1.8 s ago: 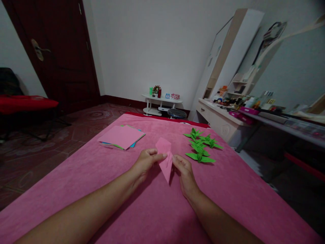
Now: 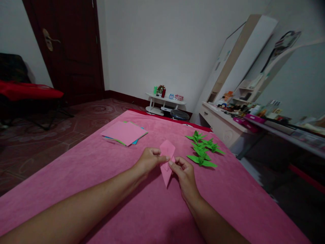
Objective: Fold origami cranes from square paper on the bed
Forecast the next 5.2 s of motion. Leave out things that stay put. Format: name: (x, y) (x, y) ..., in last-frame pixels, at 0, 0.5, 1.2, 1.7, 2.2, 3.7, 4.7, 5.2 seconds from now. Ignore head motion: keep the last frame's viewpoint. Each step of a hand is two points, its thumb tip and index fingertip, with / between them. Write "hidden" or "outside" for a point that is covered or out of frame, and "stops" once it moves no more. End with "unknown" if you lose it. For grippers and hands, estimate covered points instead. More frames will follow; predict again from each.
pink folded origami paper: (167, 163) (167, 165) (168, 172) (170, 173) (176, 169) (173, 176) (174, 164) (173, 163)
left hand: (173, 158)/(168, 159) (173, 162)/(169, 161) (174, 169)/(171, 167) (177, 171)/(171, 171) (180, 176)/(176, 176) (173, 157)/(167, 166) (178, 170)/(175, 169) (175, 168)/(172, 166)
right hand: (170, 162)/(171, 165) (173, 162)/(174, 166) (177, 159)/(180, 172) (175, 159)/(179, 167) (180, 156)/(186, 166) (175, 160)/(179, 169) (185, 154)/(182, 151) (184, 155)/(183, 161)

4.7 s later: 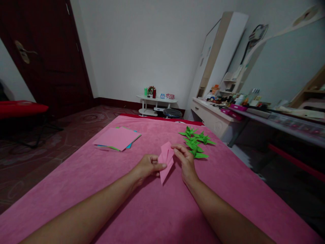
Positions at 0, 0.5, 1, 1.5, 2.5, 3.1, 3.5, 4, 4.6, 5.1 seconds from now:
left hand: (170, 166)/(168, 165) (167, 164)/(166, 163) (166, 163)/(166, 161) (167, 162)/(165, 161) (170, 165)/(167, 164) (169, 166)/(164, 170) (168, 164)/(163, 167) (167, 161)/(163, 164) (166, 160)/(165, 160) (165, 159)/(164, 159)
right hand: (176, 150)/(173, 147) (175, 151)/(175, 156) (170, 157)/(174, 147) (168, 157)/(173, 146) (173, 152)/(174, 142) (176, 148)/(175, 147) (175, 149)/(174, 147) (172, 155)/(171, 145) (173, 154)/(174, 153) (170, 155)/(168, 155)

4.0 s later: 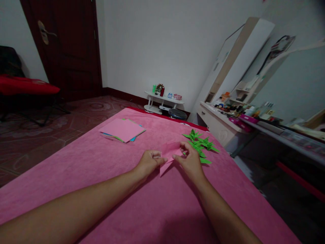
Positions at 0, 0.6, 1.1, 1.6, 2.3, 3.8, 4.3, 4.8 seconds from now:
left hand: (172, 160)/(167, 162) (171, 158)/(169, 159) (169, 158)/(168, 158) (169, 157)/(166, 159) (171, 162)/(170, 159) (169, 156)/(174, 159) (165, 151)/(173, 156) (165, 152)/(171, 157)
right hand: (176, 155)/(176, 145) (177, 155)/(179, 154) (174, 155)/(172, 154) (171, 155)/(173, 150) (170, 158)/(169, 154) (173, 153)/(174, 154) (174, 153)/(173, 155) (171, 155)/(170, 156)

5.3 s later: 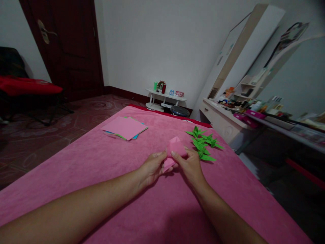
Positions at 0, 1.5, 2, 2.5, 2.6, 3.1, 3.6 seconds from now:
pink folded origami paper: (173, 152) (174, 150) (177, 151) (172, 150) (174, 151) (177, 162) (177, 164)
left hand: (171, 150)/(174, 156) (173, 151)/(175, 154) (174, 148)/(175, 152) (171, 147)/(173, 153) (171, 147)/(173, 154) (179, 154)/(175, 164) (180, 158)/(172, 168)
right hand: (172, 153)/(173, 156) (172, 156)/(170, 155) (173, 161)/(174, 154) (183, 154)/(173, 150) (189, 147)/(177, 148) (187, 152)/(180, 148) (187, 152)/(183, 153)

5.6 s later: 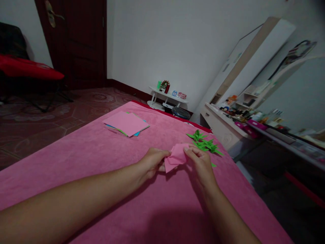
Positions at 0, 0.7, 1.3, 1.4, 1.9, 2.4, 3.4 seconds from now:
pink folded origami paper: (176, 156) (175, 152) (174, 150) (174, 149) (174, 147) (174, 145) (175, 149)
left hand: (172, 155)/(174, 157) (171, 152)/(173, 153) (171, 151)/(171, 151) (172, 150)/(171, 152) (172, 148)/(170, 153) (173, 147)/(169, 155) (166, 151)/(169, 152)
right hand: (186, 149)/(183, 153) (185, 151)/(182, 152) (180, 154)/(188, 141) (179, 155)/(183, 146) (178, 154)/(177, 152) (179, 153)/(177, 155) (182, 152)/(188, 143)

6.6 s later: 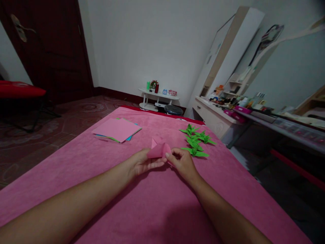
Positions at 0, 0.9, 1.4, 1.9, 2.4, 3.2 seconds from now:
pink folded origami paper: (160, 150) (161, 149) (160, 150) (163, 147) (166, 146) (165, 151)
right hand: (167, 154)/(170, 162) (169, 152)/(170, 151) (168, 152)/(168, 155) (171, 150)/(172, 149) (171, 149)/(173, 149) (167, 157)/(172, 156)

